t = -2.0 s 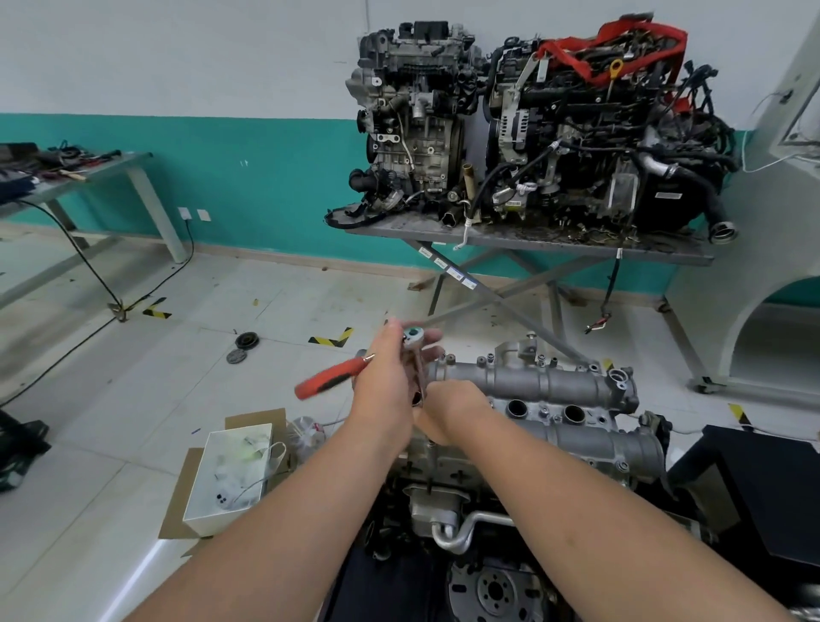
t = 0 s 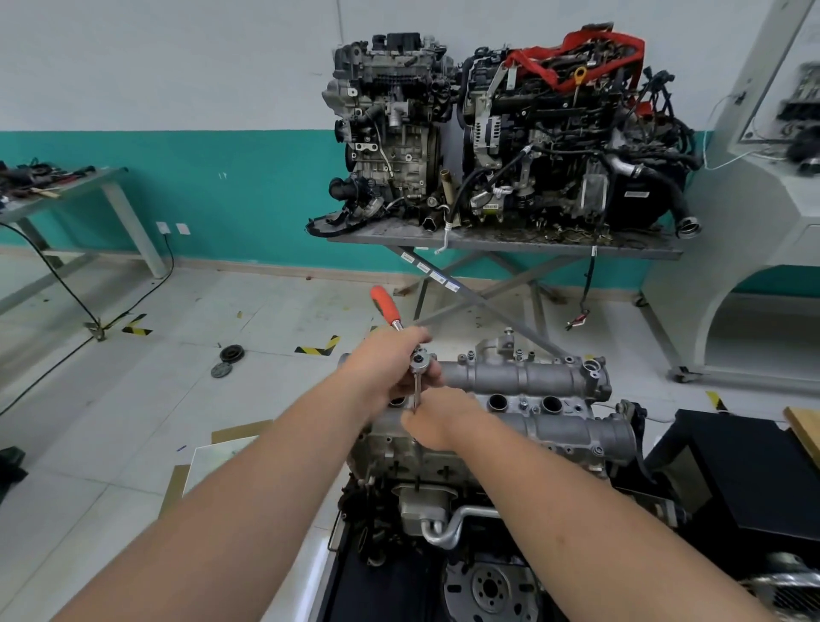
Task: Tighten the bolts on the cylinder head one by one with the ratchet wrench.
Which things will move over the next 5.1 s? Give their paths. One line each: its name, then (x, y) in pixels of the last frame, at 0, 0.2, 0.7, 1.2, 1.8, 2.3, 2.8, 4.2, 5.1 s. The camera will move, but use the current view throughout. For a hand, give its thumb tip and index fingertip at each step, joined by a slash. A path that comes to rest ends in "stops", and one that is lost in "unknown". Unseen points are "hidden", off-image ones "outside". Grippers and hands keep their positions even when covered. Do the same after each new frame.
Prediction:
red-handled ratchet wrench with extension: (404, 333) (417, 333) (445, 392) (365, 352) (451, 371) (394, 376) (407, 334) (372, 335) (442, 380)
left hand: (428, 332)/(431, 349) (426, 353)/(413, 370) (469, 382)/(428, 383) (385, 325)/(421, 333) (415, 362)/(430, 367) (406, 328)/(422, 309) (427, 341)/(427, 351) (390, 316)/(419, 329) (462, 363)/(448, 353)

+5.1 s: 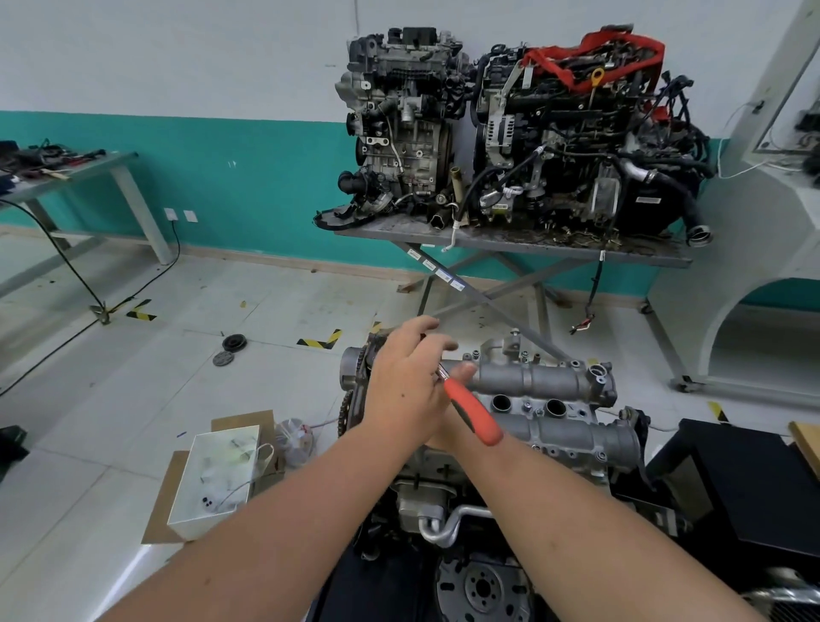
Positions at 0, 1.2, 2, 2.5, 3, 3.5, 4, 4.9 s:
red-handled ratchet wrench with extension: (447, 378) (432, 333) (413, 334) (433, 281) (505, 284) (571, 256) (541, 250) (521, 254)
left hand: (469, 361)/(455, 351) (417, 354)/(409, 357) (426, 318)/(432, 340) (446, 270)/(444, 269) (517, 290)/(519, 293) (594, 262)/(623, 269) (566, 255)/(601, 253) (546, 256)/(564, 256)
right hand: (421, 420)/(430, 399) (397, 420)/(426, 426) (398, 424)/(416, 424) (411, 379)/(426, 396) (494, 374)/(499, 385) (575, 341)/(586, 349) (549, 333)/(557, 339) (529, 335)/(532, 343)

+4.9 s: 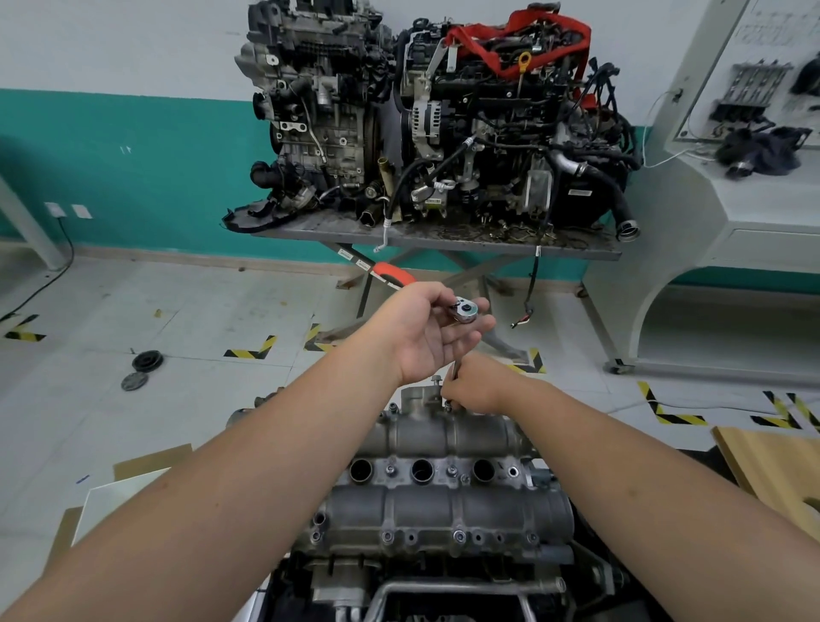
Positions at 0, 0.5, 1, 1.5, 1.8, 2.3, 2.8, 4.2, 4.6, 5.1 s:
red-handled ratchet wrench with extension: (433, 296) (426, 293) (446, 293) (516, 351) (478, 352) (455, 297) (512, 315) (447, 300) (471, 341) (419, 305)
left hand: (458, 307)/(480, 307) (447, 299)/(455, 288) (467, 300)/(480, 306) (504, 338)/(488, 330) (514, 336)/(506, 315) (454, 286)/(490, 325) (458, 405)/(450, 393) (459, 390)/(446, 395) (450, 392)/(443, 393) (453, 437)/(446, 384)
right hand: (451, 387)/(454, 397) (453, 392)/(452, 403) (452, 394)/(456, 408) (441, 383)/(447, 400) (481, 370)/(473, 379) (436, 313)/(443, 325) (473, 287)/(461, 298) (426, 307)/(426, 306) (442, 302)/(436, 283) (427, 301)/(440, 311)

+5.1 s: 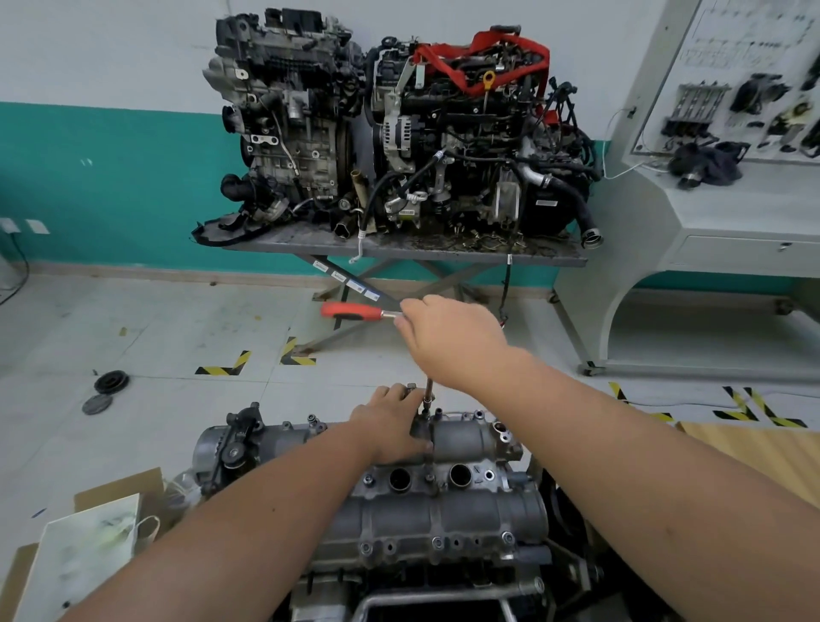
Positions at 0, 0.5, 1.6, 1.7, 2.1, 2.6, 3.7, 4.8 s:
red-handled ratchet wrench with extension: (391, 314) (472, 327) (462, 335) (425, 356) (395, 330) (453, 315) (414, 306) (396, 314)
right hand: (398, 310)/(412, 320) (430, 301)/(425, 297) (429, 310)/(421, 292) (430, 332)/(411, 313) (395, 332)/(406, 311) (421, 309)/(421, 310) (416, 314)/(411, 329) (404, 311)/(418, 317)

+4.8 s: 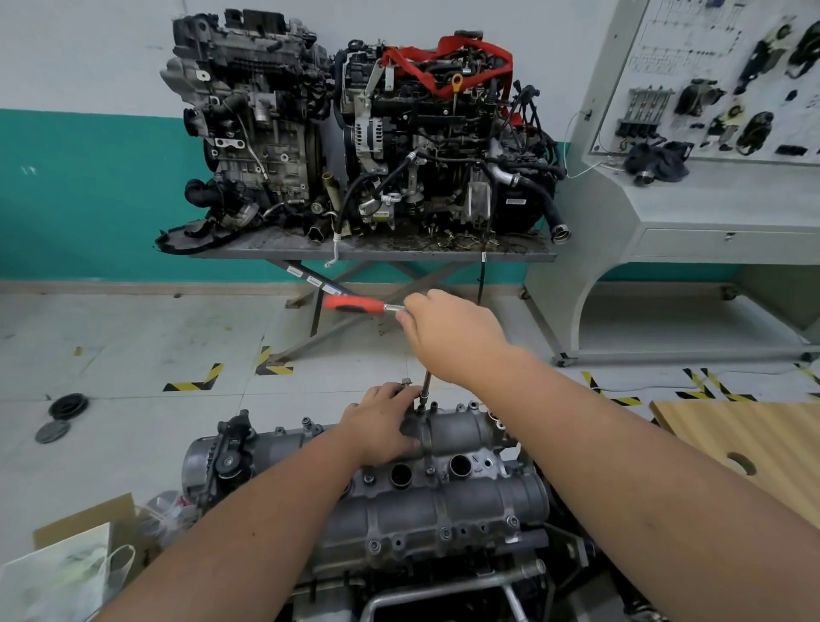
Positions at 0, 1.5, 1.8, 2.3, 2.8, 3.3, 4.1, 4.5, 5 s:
red-handled ratchet wrench with extension: (392, 308) (405, 302) (474, 319) (394, 331) (397, 304) (472, 327) (396, 309) (448, 306) (422, 355)
right hand: (401, 304)/(414, 311) (412, 306)/(415, 327) (423, 297)/(445, 302) (414, 327)/(404, 301) (407, 304)/(413, 321) (434, 295)/(427, 284) (403, 306)/(412, 322) (413, 308)/(420, 304) (420, 323)/(407, 300)

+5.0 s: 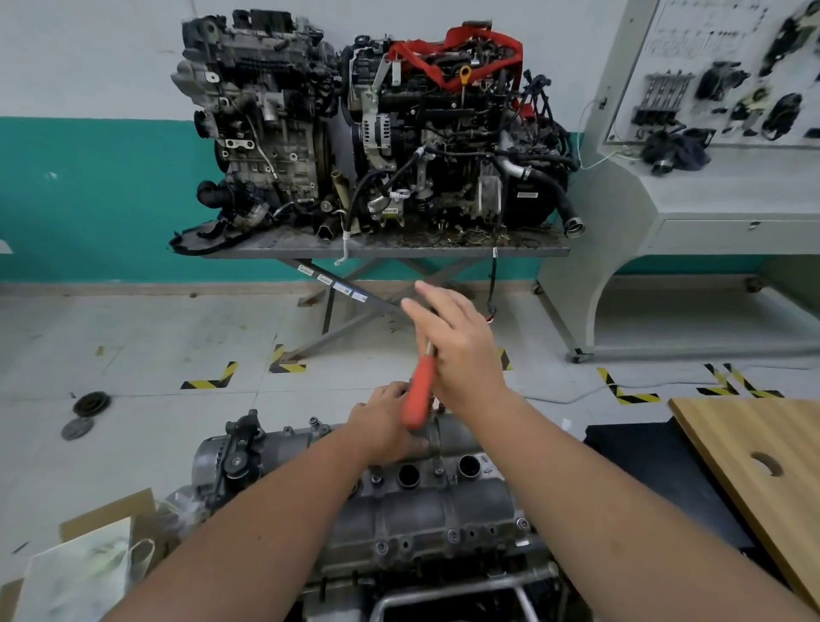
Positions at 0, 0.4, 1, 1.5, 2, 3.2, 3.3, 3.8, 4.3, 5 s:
red-handled ratchet wrench with extension: (428, 355) (394, 317) (480, 324) (398, 325) (438, 302) (387, 318) (397, 309) (452, 340) (398, 339) (396, 306)
right hand: (425, 323)/(411, 299) (399, 310)/(411, 305) (441, 293)/(435, 282) (403, 324)/(413, 299) (412, 310)/(414, 310) (394, 319)/(403, 324) (404, 311)/(406, 334) (423, 309)/(410, 292) (400, 339)/(403, 295) (396, 323)/(402, 330)

